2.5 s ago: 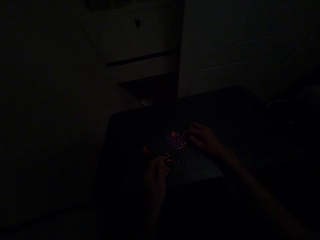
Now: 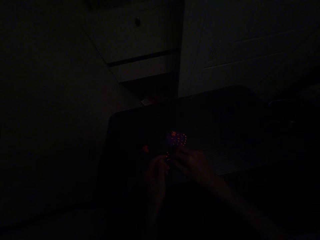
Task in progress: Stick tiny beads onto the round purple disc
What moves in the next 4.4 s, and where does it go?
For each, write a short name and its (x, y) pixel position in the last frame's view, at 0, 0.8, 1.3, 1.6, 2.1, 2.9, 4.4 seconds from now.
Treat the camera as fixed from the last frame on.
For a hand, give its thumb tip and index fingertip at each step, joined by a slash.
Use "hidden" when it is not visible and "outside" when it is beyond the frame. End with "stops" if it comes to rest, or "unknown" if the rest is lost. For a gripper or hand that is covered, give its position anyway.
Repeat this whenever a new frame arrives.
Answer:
right hand: (172, 160)/(171, 158) (183, 135)/(183, 136) (182, 134)/(182, 133) (189, 127)/(189, 128) (183, 135)/(182, 135) (181, 137)/(180, 137) (181, 135)/(178, 136)

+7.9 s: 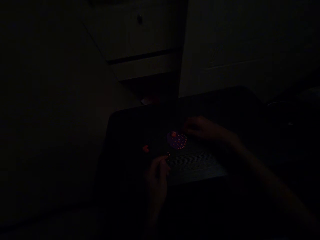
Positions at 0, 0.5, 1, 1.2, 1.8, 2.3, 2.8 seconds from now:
right hand: (185, 131)/(184, 132) (201, 139)/(198, 139) (182, 130)/(181, 131) (180, 133)/(178, 134) (182, 130)/(178, 131) (184, 135)/(178, 135) (186, 135)/(181, 136)

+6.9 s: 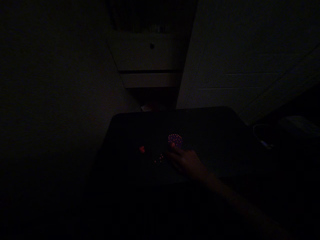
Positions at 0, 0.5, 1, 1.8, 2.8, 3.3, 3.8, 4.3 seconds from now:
tiny orange bead: hidden hidden hidden (169, 153) (167, 143) stops
right hand: (171, 159)/(165, 152) (164, 156)/(161, 154) (166, 158)/(165, 156) (173, 153)/(170, 157) (180, 152)/(177, 153) stops

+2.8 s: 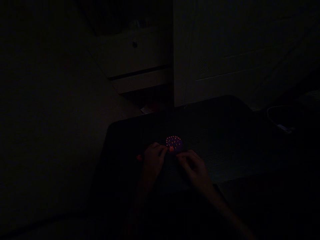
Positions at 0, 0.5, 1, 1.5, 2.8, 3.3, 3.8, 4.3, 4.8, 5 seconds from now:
tiny orange bead: hidden hidden hidden hidden hidden (162, 164) (165, 156) (167, 149) stops
left hand: (166, 149)/(168, 150) (164, 150)/(166, 149) (162, 148)/(165, 150) (165, 146)/(166, 149) (154, 160)/(157, 158) (156, 164)/(161, 166) (162, 152)/(164, 154) (165, 150)/(166, 152) (165, 153)/(168, 151) (165, 154)/(168, 151)
right hand: (180, 157)/(177, 158) (181, 157)/(177, 158) (181, 157)/(177, 158) (180, 157)/(177, 158) (174, 163)/(171, 163) stops

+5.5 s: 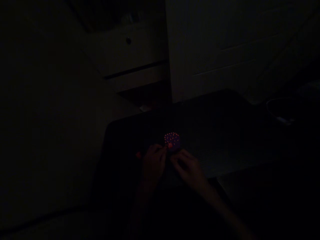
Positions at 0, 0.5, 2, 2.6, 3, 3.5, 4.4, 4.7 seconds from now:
left hand: (163, 152)/(168, 148) (164, 153)/(169, 149) (166, 150)/(167, 151) (166, 150)/(167, 150) (166, 150)/(168, 151) (165, 151)/(168, 149) (158, 161)/(161, 162) (162, 158)/(164, 160)

